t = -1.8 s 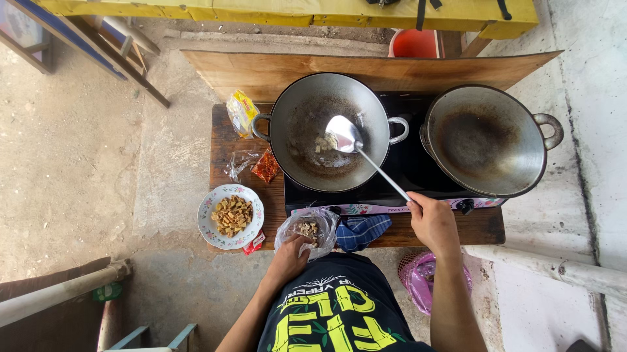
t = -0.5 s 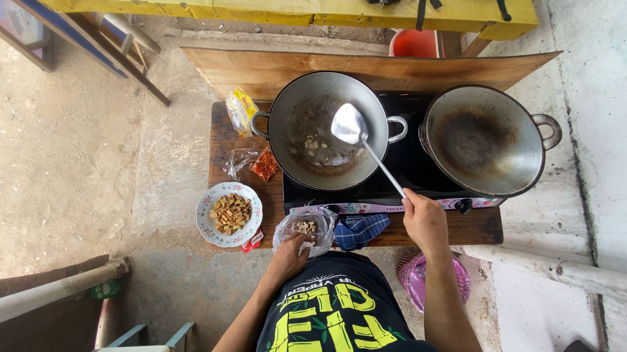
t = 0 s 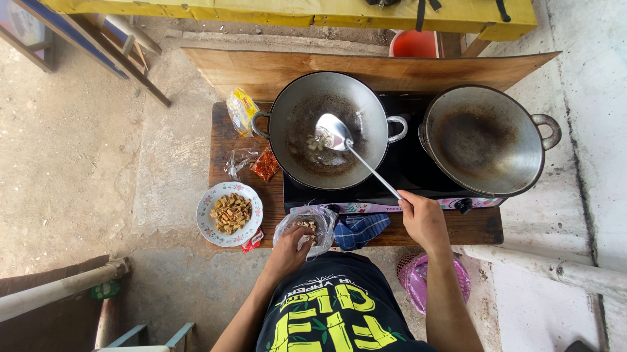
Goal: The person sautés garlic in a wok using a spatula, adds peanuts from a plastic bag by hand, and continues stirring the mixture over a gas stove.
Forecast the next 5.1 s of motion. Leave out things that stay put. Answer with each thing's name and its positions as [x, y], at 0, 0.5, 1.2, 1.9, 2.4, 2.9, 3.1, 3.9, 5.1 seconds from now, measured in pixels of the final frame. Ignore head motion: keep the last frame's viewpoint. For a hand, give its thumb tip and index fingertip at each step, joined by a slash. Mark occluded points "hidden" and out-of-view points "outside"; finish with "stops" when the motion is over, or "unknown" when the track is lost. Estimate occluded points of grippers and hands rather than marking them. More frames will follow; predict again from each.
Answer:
metal spatula: [348, 145] [349, 138] [351, 138] [353, 138] [362, 127] [362, 117] [343, 125] [323, 128] [355, 136]
left hand: [310, 241]/[312, 233] [305, 226]/[306, 236] [301, 223]/[305, 217] [311, 224]/[309, 211] [310, 224]/[306, 212] [300, 223]/[300, 213] [298, 223]/[298, 215] [295, 225]/[295, 222] [295, 226]/[297, 225]
right hand: [399, 199]/[399, 190] [400, 197]/[401, 186] [401, 196]/[401, 187] [403, 194]/[402, 185] [404, 189]/[405, 179] [402, 180]/[403, 170] [390, 180]/[389, 171] [376, 174]/[373, 166] [404, 182]/[402, 173]

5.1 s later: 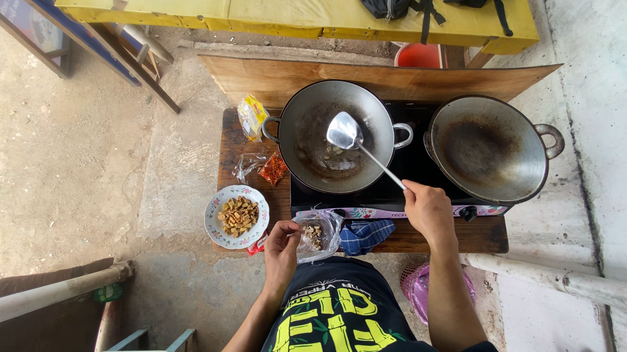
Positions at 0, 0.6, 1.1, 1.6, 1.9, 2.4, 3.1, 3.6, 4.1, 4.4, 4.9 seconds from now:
metal spatula: [358, 144] [357, 137] [353, 144] [347, 153] [344, 155] [331, 160] [320, 166] [317, 167] stops
left hand: [298, 231]/[299, 230] [299, 232]/[301, 229] [300, 232]/[302, 230] [300, 231]/[301, 229] [301, 233]/[302, 230] [301, 233]/[302, 231] [300, 233]/[301, 228] [287, 225]/[297, 236] [284, 225]/[291, 231] [288, 226]/[291, 228] [308, 238]/[294, 221]
right hand: [405, 189]/[403, 181] [402, 189]/[401, 180] [400, 194]/[399, 185] [400, 198]/[397, 189] [399, 199]/[397, 191] [395, 204]/[390, 196] [393, 210]/[385, 203] [390, 210]/[381, 202] stops

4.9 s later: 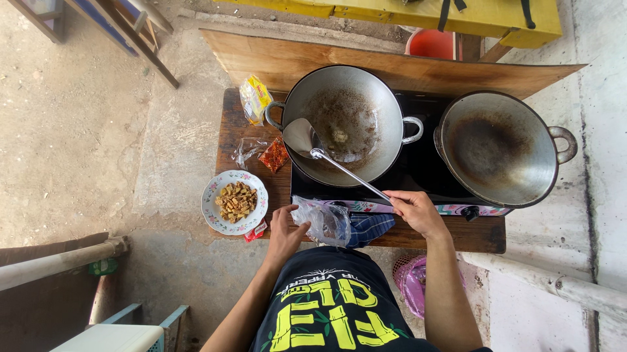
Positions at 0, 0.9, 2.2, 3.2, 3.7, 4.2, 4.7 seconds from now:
metal spatula: [317, 153] [332, 144] [367, 148] [357, 132] stops
clear plastic bag: [321, 221] [322, 220] [324, 222] [300, 228] [300, 231] [301, 228] [322, 232]
handful of peanut pieces: [318, 222] [318, 222] [318, 222] [318, 222] [318, 222] [321, 230] [325, 237]
left hand: [309, 224]/[296, 207] [308, 228]/[301, 213] [313, 236]/[317, 230] [295, 251]/[296, 246] [298, 253]/[296, 250] [303, 242]/[306, 240] [316, 263]/[318, 262]
right hand: [391, 200]/[382, 192] [405, 199]/[397, 190] [422, 202]/[418, 193] [400, 203]/[403, 189] [399, 200]/[417, 185] [326, 233]/[327, 222] [361, 211]/[355, 209]

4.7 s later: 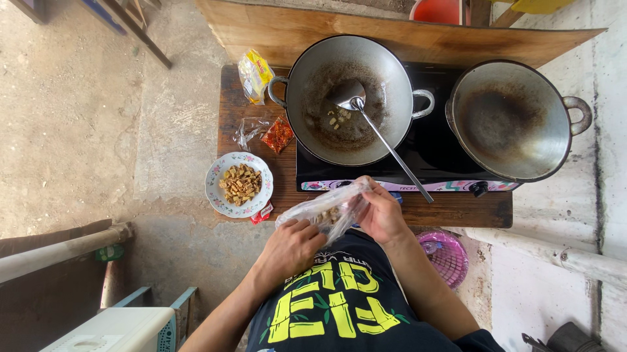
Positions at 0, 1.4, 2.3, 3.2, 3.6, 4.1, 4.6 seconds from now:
clear plastic bag: [325, 210] [342, 194] [338, 194] [348, 195] [344, 206] [347, 218] [349, 221]
handful of peanut pieces: [329, 215] [341, 202] hidden hidden [338, 204] [345, 213] [350, 227]
left hand: [320, 241]/[322, 240] [325, 212]/[322, 195] [336, 213]/[335, 194] [310, 193]/[314, 184] [255, 185]/[266, 201] [267, 181]/[276, 199] [315, 227]/[306, 234]
right hand: [364, 188]/[359, 186] [363, 191]/[341, 186] [357, 205]/[335, 199] [360, 197]/[340, 195] [374, 203]/[362, 211] [384, 208]/[374, 221] [386, 211]/[374, 227]

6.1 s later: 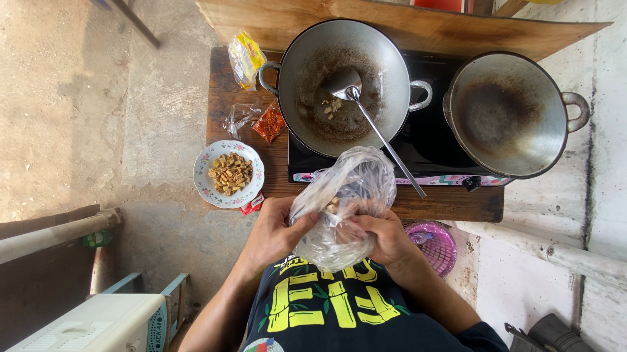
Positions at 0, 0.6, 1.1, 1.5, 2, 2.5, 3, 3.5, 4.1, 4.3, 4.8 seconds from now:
clear plastic bag: [344, 205] [354, 206] [365, 192] [369, 195] [372, 193] [384, 201] [417, 193] [399, 191] [365, 198] [362, 197] [355, 196]
handful of peanut pieces: [333, 205] [344, 198] [348, 191] [350, 194] [353, 193] [375, 191] [409, 182] [390, 181] [358, 194] [356, 193] [350, 189]
left hand: [318, 215]/[319, 214] [308, 207]/[300, 202] [350, 219]/[345, 213] [349, 221]/[344, 215] [365, 227]/[358, 213] [327, 137]/[324, 134] [331, 120]/[328, 113] [355, 186]/[357, 187] [330, 210]/[344, 208] [332, 202]/[336, 213] [331, 193]/[333, 199]
right hand: [357, 217]/[346, 212] [370, 220]/[359, 211] [367, 215]/[359, 200] [375, 217]/[365, 224] [377, 217]/[364, 209] [395, 217]/[384, 204] [431, 211]/[421, 201] [419, 202]/[400, 184] [378, 198]/[359, 181] [375, 197]/[356, 182] [371, 192]/[347, 177]

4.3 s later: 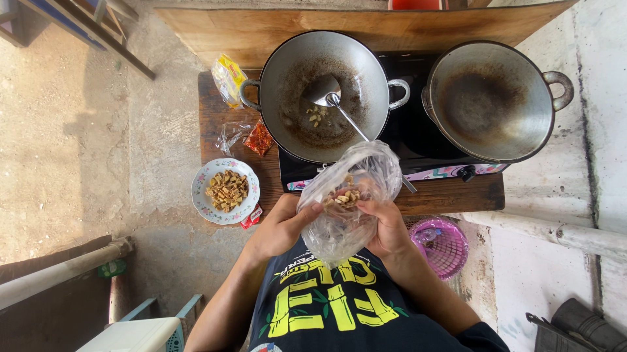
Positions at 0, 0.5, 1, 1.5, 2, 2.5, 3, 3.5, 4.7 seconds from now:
clear plastic bag: [349, 201] [342, 201] [337, 204] [336, 191] [316, 177] [315, 179] [317, 180] [324, 184] [332, 182]
handful of peanut pieces: [343, 198] [336, 194] [343, 199] [334, 191] [301, 187] [303, 190] [305, 192] [307, 189] [315, 197]
left hand: [320, 209]/[326, 219] [317, 200]/[321, 206] [305, 201]/[302, 212] [264, 184]/[278, 202] [285, 171]/[306, 168] [290, 170]/[307, 165] [295, 171]/[310, 164] [295, 172]/[311, 170] [310, 174]/[315, 174]
right hand: [361, 200]/[342, 187] [357, 195]/[333, 184] [360, 190]/[335, 189] [351, 188]/[328, 180] [314, 200]/[308, 178] [325, 205]/[311, 182] [333, 197]/[317, 184] [324, 199]/[320, 182] [331, 193]/[325, 196]

